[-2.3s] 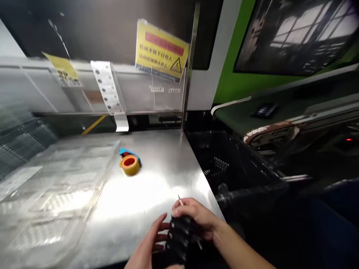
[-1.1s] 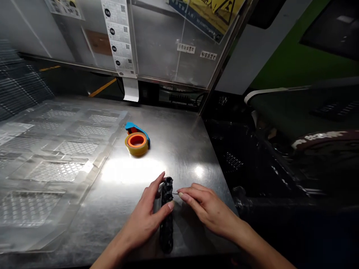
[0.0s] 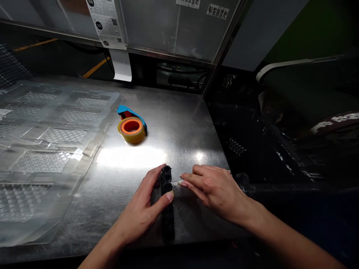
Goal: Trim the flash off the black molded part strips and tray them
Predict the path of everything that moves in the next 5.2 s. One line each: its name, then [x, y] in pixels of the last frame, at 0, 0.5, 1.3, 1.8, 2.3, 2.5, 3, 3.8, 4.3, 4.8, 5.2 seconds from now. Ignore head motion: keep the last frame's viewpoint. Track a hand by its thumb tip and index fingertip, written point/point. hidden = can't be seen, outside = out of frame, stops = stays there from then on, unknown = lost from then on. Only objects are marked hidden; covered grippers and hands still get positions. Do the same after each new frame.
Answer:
slim craft knife: [182, 184] [190, 179] [204, 195] [191, 172] [189, 174] [202, 169] [212, 170] [200, 187] [195, 195] stops
black molded part strip: [167, 204] [169, 203] [173, 195] [176, 203] [183, 208] [177, 185] [182, 182] stops
left hand: [170, 190]/[166, 166] [170, 189]/[163, 165] [178, 195]/[175, 189] [180, 189]/[176, 184] [179, 195]/[167, 168] [174, 188]/[162, 176] [182, 197]/[180, 177] [186, 199]/[175, 188] [187, 200]/[176, 192] [189, 200]/[176, 202] [191, 200]/[176, 201]
right hand: [182, 183]/[183, 183] [171, 176]/[182, 188] [205, 193]/[202, 209] [180, 173]/[184, 177] [175, 179]/[175, 177] [186, 176]/[183, 176] [202, 167]/[199, 171] [198, 186]/[196, 196] [196, 194]/[194, 197] [196, 194]/[200, 200] [196, 193]/[205, 201]

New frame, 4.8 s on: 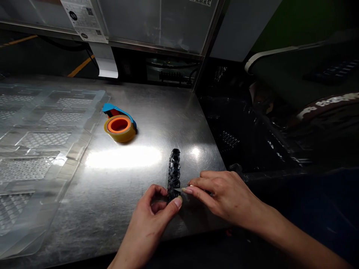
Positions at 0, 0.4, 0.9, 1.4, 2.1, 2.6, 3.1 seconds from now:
slim craft knife: [187, 191] [187, 189] [186, 174] [192, 164] [193, 175] [190, 208] [172, 206]
black molded part strip: [174, 178] [174, 178] [172, 177] [183, 204] [169, 221] [158, 221] [141, 237]
left hand: [180, 196]/[168, 199] [182, 196]/[169, 198] [179, 202]/[168, 203] [186, 219]/[170, 193] [177, 220]/[158, 184] [147, 193]/[150, 175] [156, 245]/[147, 201]
right hand: [187, 189]/[192, 195] [186, 189]/[197, 196] [171, 175]/[187, 173] [176, 174]/[178, 168] [173, 181]/[167, 171] [152, 229]/[169, 233] [169, 206]/[170, 218]

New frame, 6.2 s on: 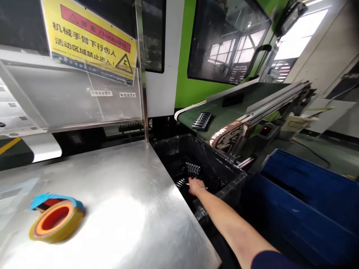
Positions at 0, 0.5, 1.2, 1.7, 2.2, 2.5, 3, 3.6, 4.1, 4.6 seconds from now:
slim craft knife: [194, 185] [184, 213] [135, 261] outside outside outside outside outside outside outside
black molded part strip: [182, 184] outside outside outside outside outside stops
right hand: [185, 182]/[187, 178] [183, 245]/[171, 229] outside outside outside outside outside outside outside outside

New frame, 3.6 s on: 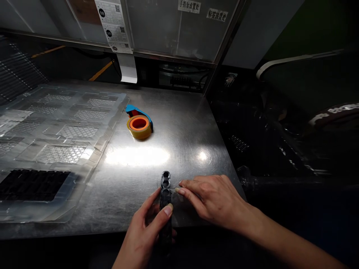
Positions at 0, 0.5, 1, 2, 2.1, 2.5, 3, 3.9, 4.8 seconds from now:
slim craft knife: [179, 190] [179, 188] [188, 183] [187, 174] [186, 178] [181, 183] [188, 184] [197, 169] [175, 202]
black molded part strip: [165, 209] [165, 209] [165, 209] [173, 211] [169, 204] [162, 203] [162, 200] [172, 205] [164, 191]
right hand: [181, 190]/[178, 188] [181, 189]/[180, 190] [185, 185]/[184, 174] [176, 191]/[172, 187] [169, 194]/[167, 184] [181, 181]/[181, 190] [179, 186]/[185, 194] [190, 191]/[178, 181] [175, 203]/[182, 211]

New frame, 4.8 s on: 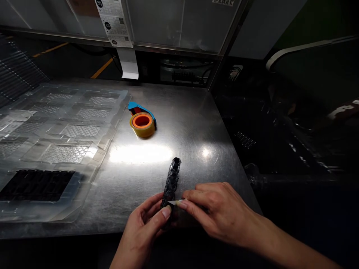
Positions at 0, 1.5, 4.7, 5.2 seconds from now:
slim craft knife: [182, 203] [179, 202] [203, 194] [222, 167]
black molded part strip: [170, 191] [169, 190] [153, 236] [182, 219]
right hand: [183, 204]/[189, 212] [179, 202]/[187, 213] [166, 187]/[174, 214] [191, 175]/[211, 194]

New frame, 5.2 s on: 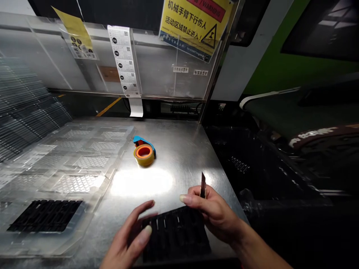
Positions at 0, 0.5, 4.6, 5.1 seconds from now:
slim craft knife: [203, 191] [202, 200] [193, 211] [192, 211]
black molded part strip: [175, 235] [165, 218] [91, 179] [91, 179]
right hand: [181, 198]/[197, 215] [183, 187]/[182, 189] [189, 210]/[189, 219] [190, 209]/[189, 213]

